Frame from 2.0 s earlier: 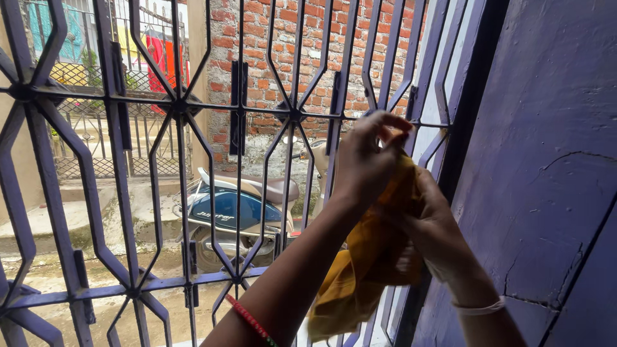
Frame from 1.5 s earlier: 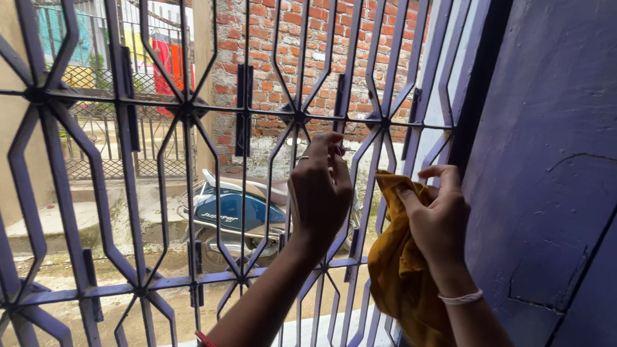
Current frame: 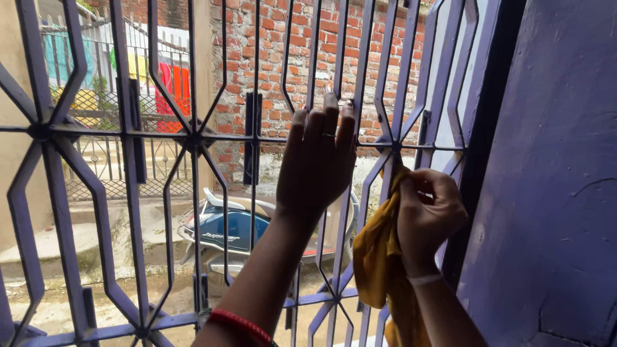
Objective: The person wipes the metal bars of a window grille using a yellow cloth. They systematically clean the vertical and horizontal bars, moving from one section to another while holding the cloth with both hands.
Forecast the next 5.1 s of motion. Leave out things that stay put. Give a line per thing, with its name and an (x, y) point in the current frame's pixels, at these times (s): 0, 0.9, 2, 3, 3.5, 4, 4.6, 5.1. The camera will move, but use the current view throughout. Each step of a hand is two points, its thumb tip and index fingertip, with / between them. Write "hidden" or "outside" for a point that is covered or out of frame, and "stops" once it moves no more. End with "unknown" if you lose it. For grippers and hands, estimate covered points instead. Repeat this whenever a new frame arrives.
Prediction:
yellow cloth: (385, 260) (377, 246) (400, 266) (377, 254) (375, 262) (369, 262) (369, 261) (386, 267)
left hand: (349, 129)/(341, 107) (350, 133)/(338, 111) (349, 136)/(341, 119) stops
right hand: (410, 174)/(413, 172) (403, 163)/(406, 163) (412, 190)/(416, 177) (409, 169)/(411, 167) (396, 193)/(400, 190) (354, 217)/(364, 189) (369, 193)/(367, 183) (369, 176)/(366, 158)

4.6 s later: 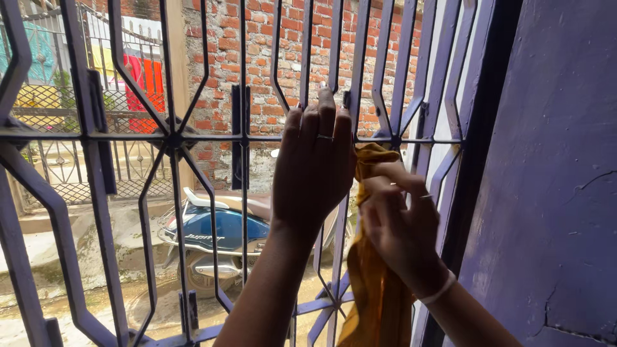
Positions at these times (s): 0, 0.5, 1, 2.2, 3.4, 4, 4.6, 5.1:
yellow cloth: (374, 260) (391, 265) (377, 262) (388, 254) (385, 312) (389, 223) (382, 259) (363, 195)
left hand: (346, 128)/(336, 113) (349, 126)/(335, 111) (350, 125)/(339, 109) (346, 130)/(336, 116) (346, 131)/(338, 116) (348, 131)/(337, 117) (342, 154)/(339, 127) (312, 197)/(304, 156)
right hand: (371, 188)/(369, 178) (369, 170)/(365, 152) (376, 176)/(378, 154) (400, 217)/(389, 195) (399, 301)/(414, 277) (419, 97)/(434, 117) (359, 263)/(365, 231) (325, 191)/(350, 166)

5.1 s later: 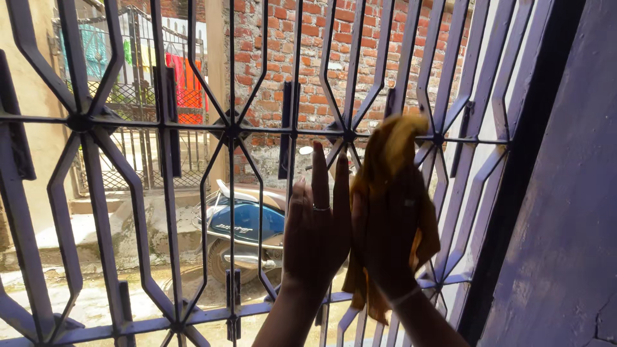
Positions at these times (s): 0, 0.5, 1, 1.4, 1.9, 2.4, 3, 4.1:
yellow cloth: (391, 198) (386, 217) (378, 228) (366, 260) (372, 281) (362, 223) (361, 243) (404, 244)
left hand: (341, 198)/(335, 158) (354, 203)/(336, 163) (349, 200)/(337, 160) (332, 202)/(334, 161) (345, 208)/(326, 164) (351, 215)/(332, 169) (347, 213)/(331, 168) (359, 217)/(325, 171)
right hand: (353, 192)/(379, 169) (359, 196)/(372, 157) (360, 204)/(364, 177) (354, 246)/(370, 210) (382, 226)/(393, 233) (349, 199)/(368, 183) (336, 238)/(353, 215) (376, 237)/(418, 209)

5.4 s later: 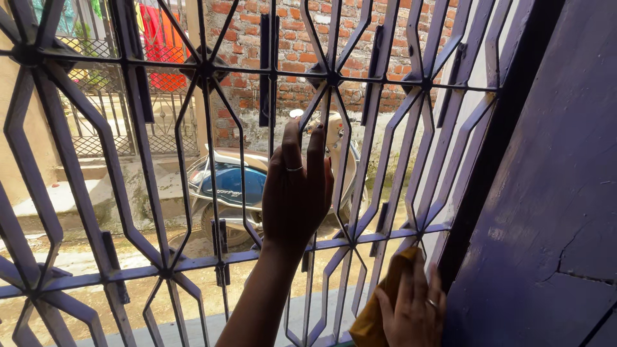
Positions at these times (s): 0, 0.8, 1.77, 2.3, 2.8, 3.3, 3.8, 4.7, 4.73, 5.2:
yellow cloth: (386, 294) (409, 219) (395, 253) (427, 186) (437, 160) (441, 216) (416, 222) (442, 137) (447, 123) (446, 104)
left hand: (324, 159)/(313, 125) (326, 159)/(315, 124) (323, 158)/(312, 127) (324, 160)/(312, 127) (322, 160)/(312, 125) (321, 158)/(311, 125) (321, 158)/(310, 124) (327, 161)/(312, 123) (327, 162)/(313, 123) (288, 109)/(283, 63)
right hand: (381, 292)/(405, 266) (380, 206)/(416, 169) (393, 236)/(412, 227) (404, 192)/(428, 174) (414, 177)/(423, 155) (440, 201)/(461, 175) (404, 200)/(431, 182) (400, 127)/(424, 102) (405, 113)/(426, 91) (401, 90)/(396, 66)

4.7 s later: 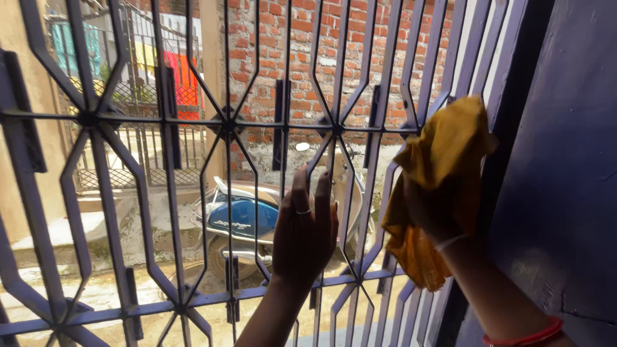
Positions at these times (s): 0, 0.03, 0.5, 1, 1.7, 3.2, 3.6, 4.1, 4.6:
yellow cloth: (439, 178) (443, 166) (439, 152) (424, 153) (417, 170) (390, 120) (358, 190) (366, 224) (364, 184)
left hand: (333, 203)/(320, 170) (334, 204)/(321, 170) (299, 158)/(295, 121) (275, 129)/(287, 105) (283, 135)/(296, 112) (417, 137)/(400, 85) (392, 179)/(415, 147) (403, 221)/(437, 198) (405, 177)/(430, 151)
right hand: (399, 169)/(420, 146) (403, 157)/(421, 137) (399, 139)/(393, 119) (434, 132)/(434, 119) (386, 159)/(398, 138) (427, 143)/(461, 105) (427, 157)/(460, 104) (429, 143)/(449, 123) (431, 145)/(447, 126)

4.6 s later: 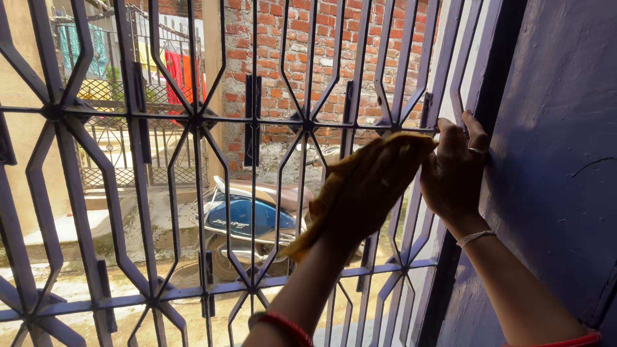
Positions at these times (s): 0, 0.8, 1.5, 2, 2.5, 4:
yellow cloth: (355, 183) (352, 190) (369, 142) (353, 186) (339, 218) (314, 159)
left hand: (395, 176)/(419, 151) (381, 174)/(420, 155) (401, 146)/(416, 108) (384, 176)/(404, 153) (346, 220)/(382, 208) (336, 153)/(355, 132)
right hand: (421, 146)/(437, 126) (409, 159)/(438, 123) (417, 166)/(437, 125) (416, 162)/(440, 124) (421, 162)/(442, 123) (423, 165)/(445, 131)

